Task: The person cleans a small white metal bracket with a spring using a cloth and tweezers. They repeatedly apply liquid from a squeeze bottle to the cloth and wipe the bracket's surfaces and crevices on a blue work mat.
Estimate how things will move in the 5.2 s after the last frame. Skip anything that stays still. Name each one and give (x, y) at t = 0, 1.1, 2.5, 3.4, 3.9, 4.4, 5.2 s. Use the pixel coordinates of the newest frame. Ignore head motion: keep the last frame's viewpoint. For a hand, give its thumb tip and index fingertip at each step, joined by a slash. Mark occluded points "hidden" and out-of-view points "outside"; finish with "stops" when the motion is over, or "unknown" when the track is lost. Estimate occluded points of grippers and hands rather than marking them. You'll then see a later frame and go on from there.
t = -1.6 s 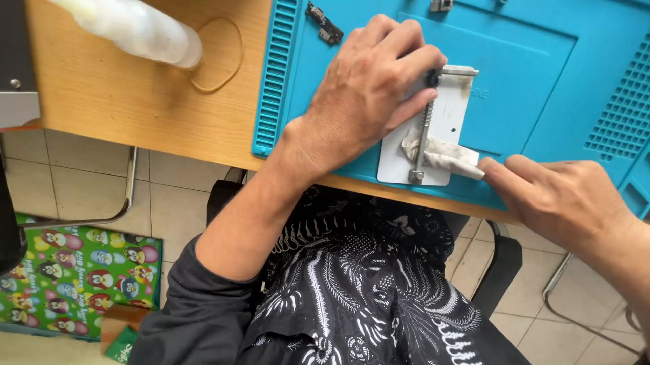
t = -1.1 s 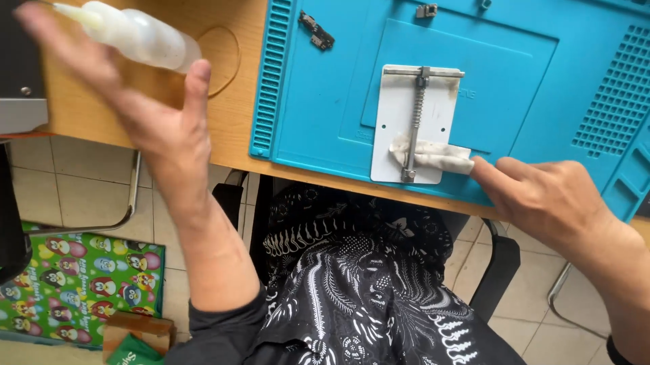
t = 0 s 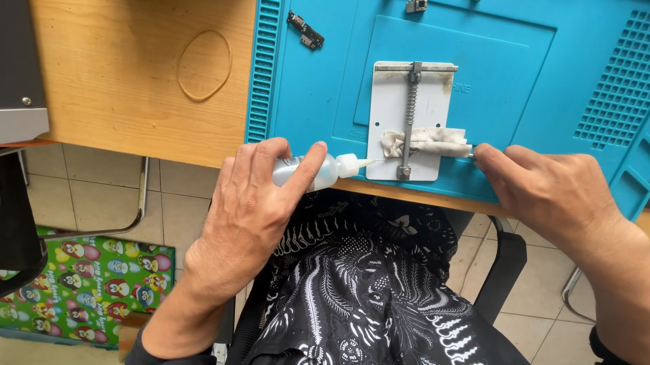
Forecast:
translucent squeeze bottle: (307, 171) (83, 54) (89, 59) stops
small white cloth: (427, 143) (421, 144) (428, 128) (425, 129) (414, 143) stops
metal tweezers: (472, 152) (464, 156) (474, 156) (462, 147) (461, 159) (460, 159) (466, 174)
left hand: (273, 167)/(317, 148) (138, 63)/(33, 58) (379, 147)/(398, 145) (374, 157)/(401, 148) (373, 162)/(388, 141) (364, 142)/(380, 126) (368, 163)/(388, 170)
right hand: (493, 154)/(496, 167) (487, 157)/(488, 165) (495, 156)/(502, 166) (480, 143)/(486, 156) (477, 161)/(478, 159) (475, 170)/(478, 168) (485, 177)/(504, 191)

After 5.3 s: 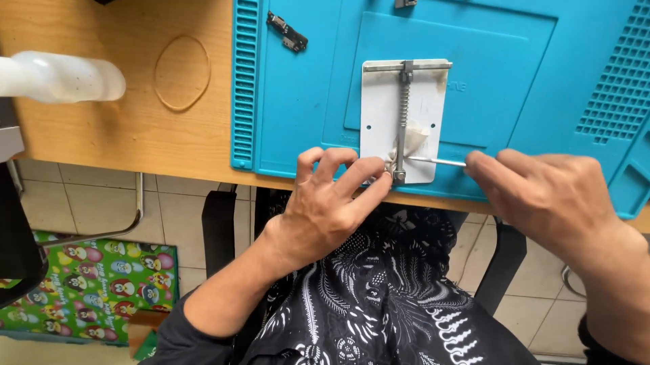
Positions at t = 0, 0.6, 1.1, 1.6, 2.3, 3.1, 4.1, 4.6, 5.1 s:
white metal bracket with spring: (403, 122) (413, 111) stops
small white cloth: (406, 145) (395, 136) (404, 76) (418, 70) (443, 41) (413, 61) (441, 74) (401, 107) (467, 69)
metal tweezers: (455, 163) (469, 153) (444, 121) (433, 127) (429, 121) (426, 123) (433, 130) (433, 139) (491, 119)
left hand: (365, 170)/(382, 181) (361, 138)/(367, 144) (376, 82)/(376, 76) (404, 70)/(390, 79) (438, 41)/(419, 54) (362, 53)/(373, 67) (420, 79)/(419, 89) (363, 113)/(383, 129) (455, 107)/(451, 77)
right hand: (469, 165)/(489, 177) (486, 155)/(500, 172) (482, 117)/(476, 138) (463, 125)/(463, 135) (453, 125)/(463, 136) (467, 127)/(460, 134) (472, 127)/(467, 147) (476, 137)/(471, 155) (537, 146)/(511, 124)

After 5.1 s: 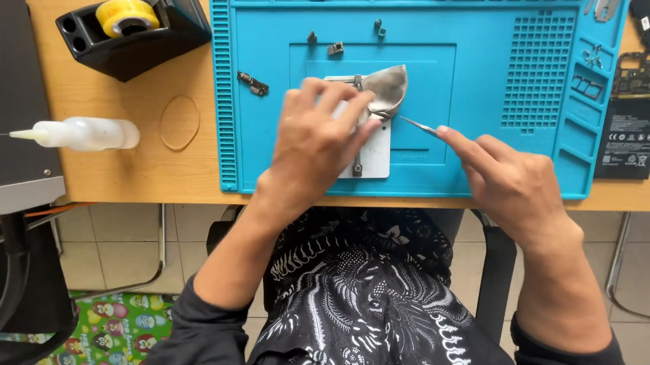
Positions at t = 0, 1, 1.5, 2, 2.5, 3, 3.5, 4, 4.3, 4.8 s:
translucent squeeze bottle: (88, 133) (88, 133) (88, 133) (88, 133) (88, 133) (159, 130) (274, 116) (301, 103) (299, 102) (287, 122)
white metal bracket with spring: (362, 128) (362, 128) (362, 128) (372, 145) (396, 164) stops
small white cloth: (382, 91) (382, 117) (383, 118) (385, 129) (401, 145) (404, 145) (405, 143) (404, 140) stops
metal tweezers: (429, 130) (427, 123) (415, 117) (403, 133) (422, 148) (429, 150) (425, 147) (420, 144) (423, 148) (418, 141)
left hand: (381, 121)/(371, 98) (387, 140)/(384, 131) (354, 115)/(343, 69) (355, 145)/(335, 104) (155, 157)/(29, 186) (172, 116)/(133, 92) (261, 106)/(285, 93) (292, 95)/(315, 78) (282, 93)/(310, 79) (271, 117)/(299, 99)
right hand: (474, 148)/(442, 131) (471, 155)/(443, 126) (465, 151)/(428, 125) (447, 157)/(411, 136) (476, 155)/(436, 147) (483, 173)/(440, 151) (476, 166)/(434, 149) (472, 165)/(431, 145) (493, 172)/(435, 149) (469, 158)/(429, 143)

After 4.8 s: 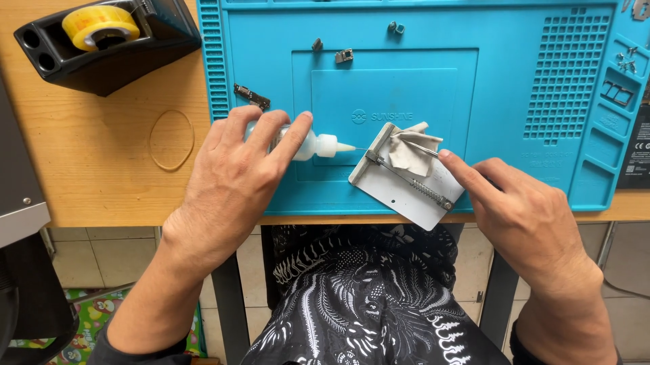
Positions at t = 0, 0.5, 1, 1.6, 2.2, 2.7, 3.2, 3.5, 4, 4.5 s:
translucent squeeze bottle: (291, 141) (237, 137) (241, 137) (242, 136) (178, 130) (111, 116) stops
white metal bracket with spring: (407, 175) (407, 175) (407, 175) (407, 175) (409, 173) (404, 179) (394, 183) (392, 182) (398, 180) (400, 178)
small white cloth: (413, 149) (412, 136) (402, 143) (397, 147) (394, 141) (393, 134) (380, 148) (378, 145) (373, 146) (383, 130)
metal tweezers: (432, 152) (421, 144) (419, 149) (412, 155) (402, 158) (406, 151) (389, 163) (387, 160) (382, 166) (396, 149)
left hand: (273, 137)/(304, 117) (265, 140)/(232, 113) (268, 143)/(234, 114) (268, 142)/(237, 111) (217, 126)/(160, 112) (146, 136)/(18, 141) (358, 194)/(352, 173) (358, 190)/(351, 169) (356, 188)/(351, 173) (355, 185)/(352, 171)
right hand: (487, 171)/(445, 155) (458, 174)/(432, 151) (461, 171)/(435, 155) (463, 175)/(431, 160) (462, 179)/(426, 163) (455, 173)/(427, 156) (447, 176)/(419, 170) (448, 174)/(418, 169) (444, 173)/(411, 169) (438, 165)/(414, 149)

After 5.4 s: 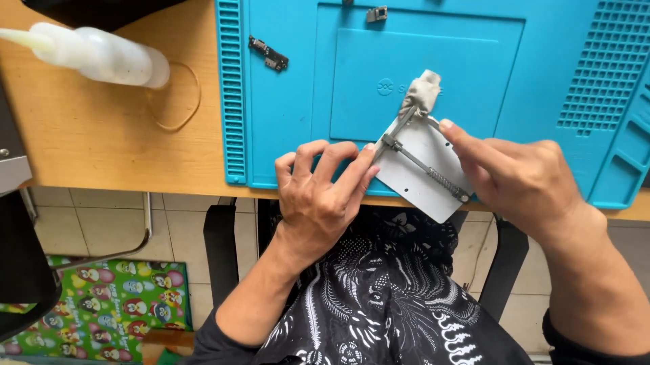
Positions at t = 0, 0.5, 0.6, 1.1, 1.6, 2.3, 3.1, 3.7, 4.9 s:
white metal bracket with spring: (422, 166) (430, 167) (429, 169) (423, 171) (418, 174) (410, 167) (408, 169) (408, 171) (408, 158)
small white cloth: (420, 95) (423, 99) (423, 99) (426, 97) (449, 100) (425, 124) (425, 125) (426, 119) (421, 104)
metal tweezers: (434, 123) (499, 129) (499, 111) (510, 76) stops
left hand: (376, 162)/(374, 148) (376, 163)/(374, 147) (376, 164)/(371, 150) (372, 157)/(365, 153) (371, 157)/(365, 153) (364, 146)/(359, 143) (363, 146)/(357, 148) (363, 149)/(356, 149) (353, 134)/(356, 140)
right hand: (465, 144)/(446, 127) (519, 142)/(512, 115) (512, 125)/(510, 116) (431, 110)/(424, 104) (465, 97)/(452, 100) (440, 130)/(428, 122) (434, 130)/(423, 125) (430, 127)/(422, 124) (424, 98)/(426, 97)

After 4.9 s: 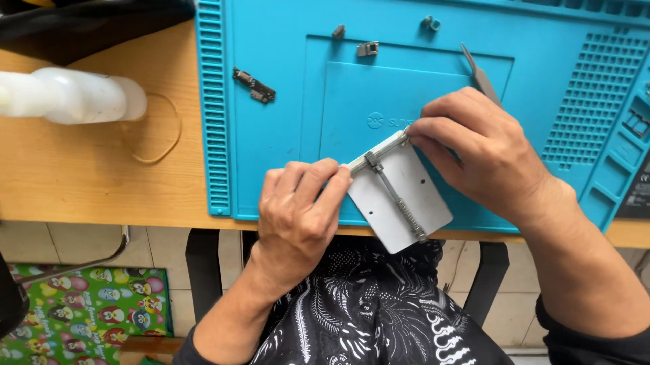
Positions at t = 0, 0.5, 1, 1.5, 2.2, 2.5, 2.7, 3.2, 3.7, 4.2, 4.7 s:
white metal bracket with spring: (397, 192) (365, 181) (340, 170) (337, 167) (337, 174) (339, 181) (327, 181) (333, 187) (332, 181) (330, 177) (326, 170)
small white cloth: (409, 133) (422, 146) (388, 150) (399, 167) (400, 163) (417, 168) (402, 197) (402, 197) (402, 197) (403, 191) (403, 189)
metal tweezers: (485, 86) (485, 86) (485, 86) (485, 86) (485, 86) (485, 86) (485, 86) (464, 100) (573, 263) (485, 258) (465, 251)
left hand: (341, 168)/(344, 173) (320, 118)/(326, 137) (355, 229)/(324, 126) (356, 213)/(321, 135) (361, 203)/(322, 143) (347, 191)/(324, 153) (387, 225)/(380, 204) (378, 209)/(399, 200) (376, 200)/(388, 200) (388, 192)/(383, 198) (379, 194)/(377, 182)
right hand: (413, 131)/(415, 130) (434, 148)/(431, 147) (398, 154)/(398, 151) (404, 175)/(402, 176) (400, 180)/(401, 179) (417, 183)/(424, 187) (425, 221)/(431, 199) (477, 122)/(482, 95) (546, 233)/(536, 217) (437, 232)/(419, 213) (429, 221)/(422, 209)

